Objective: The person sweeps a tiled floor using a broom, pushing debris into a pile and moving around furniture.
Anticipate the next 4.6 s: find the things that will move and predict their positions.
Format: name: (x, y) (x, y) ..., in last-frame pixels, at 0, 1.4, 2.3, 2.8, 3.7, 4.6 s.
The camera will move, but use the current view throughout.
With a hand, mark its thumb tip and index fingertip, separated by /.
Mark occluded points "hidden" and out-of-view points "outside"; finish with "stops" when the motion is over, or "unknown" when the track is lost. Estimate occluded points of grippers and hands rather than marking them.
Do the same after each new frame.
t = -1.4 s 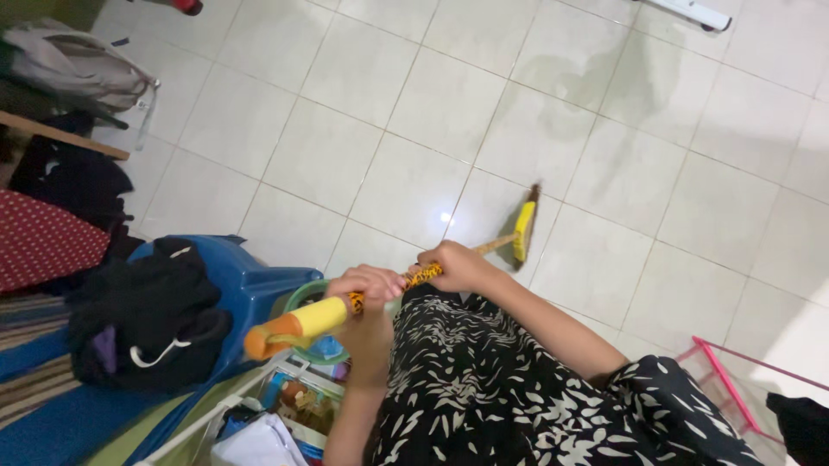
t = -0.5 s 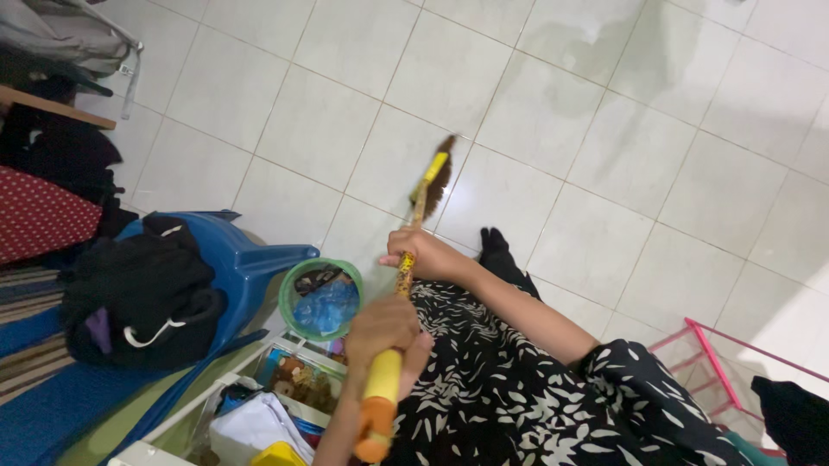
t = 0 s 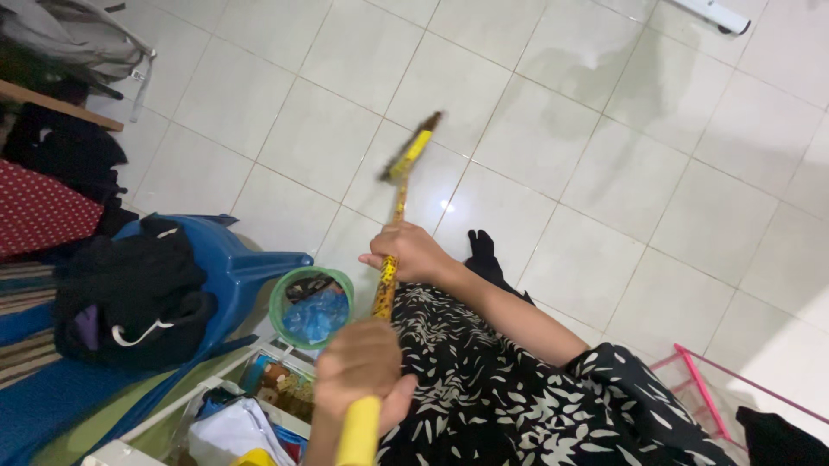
broom with yellow head and orange patterned handle: (390, 268) (480, 234) (493, 220) (526, 203) (429, 141) (432, 125)
left hand: (418, 376)/(384, 390) (520, 311)/(498, 301) (515, 266)/(487, 282) (508, 185)/(501, 212) (471, 165)/(441, 176) (397, 91)/(384, 115)
right hand: (362, 262)/(388, 260) (445, 233)/(466, 234) (462, 230)/(477, 226) (522, 215)/(517, 208) (399, 153)/(418, 152) (432, 158)/(438, 153)

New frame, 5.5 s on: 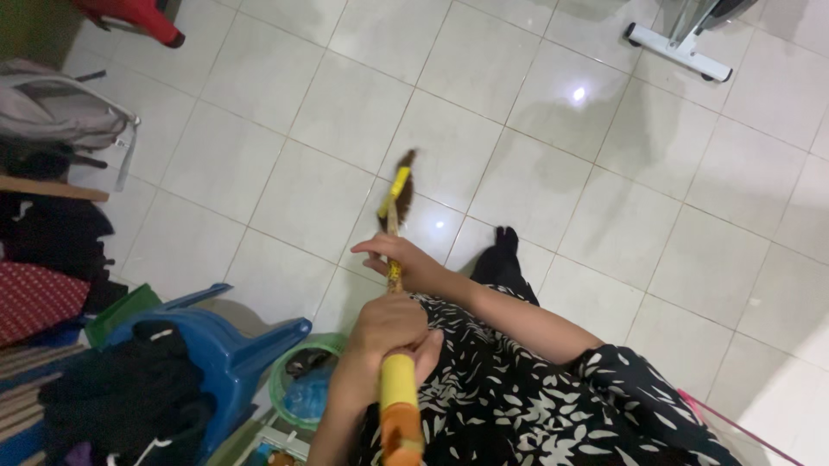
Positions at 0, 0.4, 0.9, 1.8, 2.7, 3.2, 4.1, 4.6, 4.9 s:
broom with yellow head and orange patterned handle: (395, 273) (396, 263) (489, 249) (520, 189) (485, 187) (554, 197) (562, 174) (541, 175) (551, 183)
left hand: (437, 333)/(402, 344) (469, 346)/(425, 360) (496, 301)/(464, 320) (575, 206)/(534, 231) (557, 230)/(533, 267) (544, 159)/(535, 194) (605, 164)/(587, 191) (629, 202)/(606, 225) (601, 201)/(571, 236)
right hand: (365, 267)/(352, 252) (362, 259)/(350, 239) (464, 259)/(451, 246) (481, 210)/(475, 190) (433, 191)/(428, 184) (545, 220)/(523, 200) (517, 198)/(512, 174) (485, 184)/(479, 175) (494, 189)/(492, 185)

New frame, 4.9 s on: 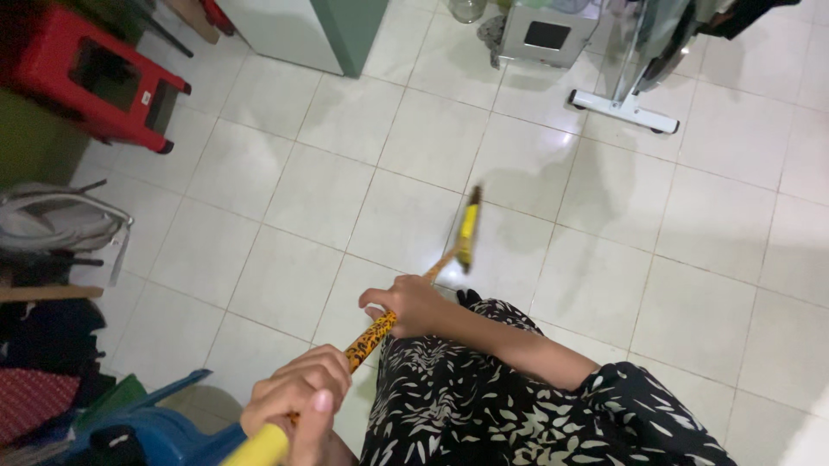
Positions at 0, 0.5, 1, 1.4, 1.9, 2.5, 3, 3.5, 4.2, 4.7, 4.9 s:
broom with yellow head and orange patterned handle: (382, 325) (445, 289) (435, 296) (401, 291) (377, 321) (454, 302) (447, 298) (388, 301) (443, 302) (498, 290) (485, 289)
left hand: (336, 392)/(320, 423) (398, 281)/(392, 304) (412, 296)/(399, 328) (419, 328)/(397, 349) (336, 384)/(315, 412) (413, 304)/(415, 324) (438, 313)/(431, 327) (417, 342)/(392, 363) (394, 325)/(378, 352) (489, 280)/(477, 304) (475, 286)/(456, 316)
right hand: (369, 313)/(367, 308) (450, 293)/(442, 281) (436, 297)/(421, 283) (390, 290)/(376, 280) (364, 304)/(356, 296) (455, 299)/(441, 285) (437, 294)/(430, 279) (374, 310)/(360, 298) (431, 290)/(427, 283) (493, 293)/(481, 276) (470, 295)/(460, 280)

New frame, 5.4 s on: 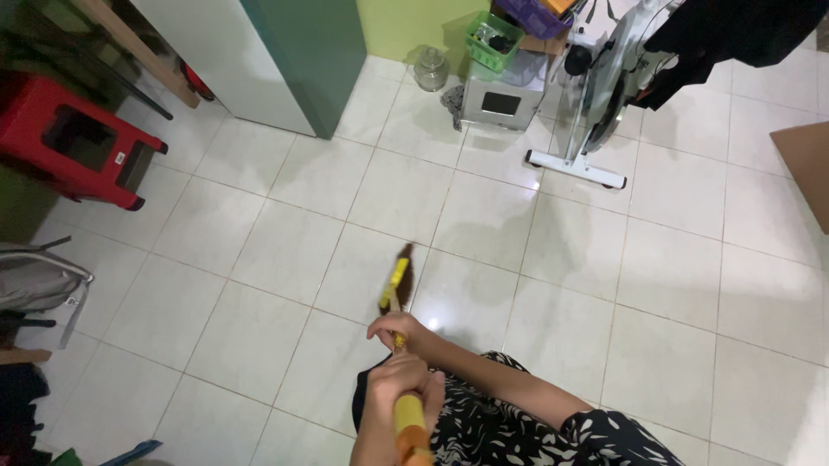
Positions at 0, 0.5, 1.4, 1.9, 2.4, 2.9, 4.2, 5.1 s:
broom with yellow head and orange patterned handle: (399, 340) (376, 350) (419, 335) (363, 356) (344, 370) (433, 353) (399, 324) (422, 305)
left hand: (437, 377)/(416, 396) (338, 392)/(326, 416) (405, 345)/(383, 371) (386, 390)/(363, 419) (272, 464)/outside (379, 355)/(381, 373) (420, 362)/(401, 387) (364, 309)/(356, 339)
right hand: (382, 349)/(370, 339) (361, 336)/(356, 329) (414, 339)/(408, 321) (346, 359)/(336, 351) (343, 383)/(334, 369) (441, 361)/(431, 348) (384, 332)/(371, 328) (426, 311)/(413, 299)

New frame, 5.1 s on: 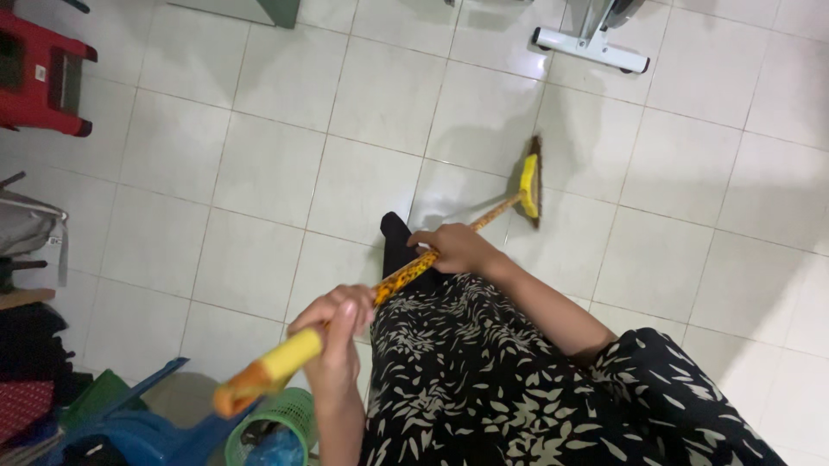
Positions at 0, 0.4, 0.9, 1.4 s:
broom with yellow head and orange patterned handle: (420, 264) (411, 249) (343, 224) (288, 216)
left hand: (352, 300)/(347, 333) (374, 263)/(358, 291) (307, 259)/(286, 294) (223, 304)/(194, 326)
right hand: (424, 256)/(409, 244) (424, 249)/(406, 234) (351, 234)/(336, 225) (314, 232)/(292, 221)

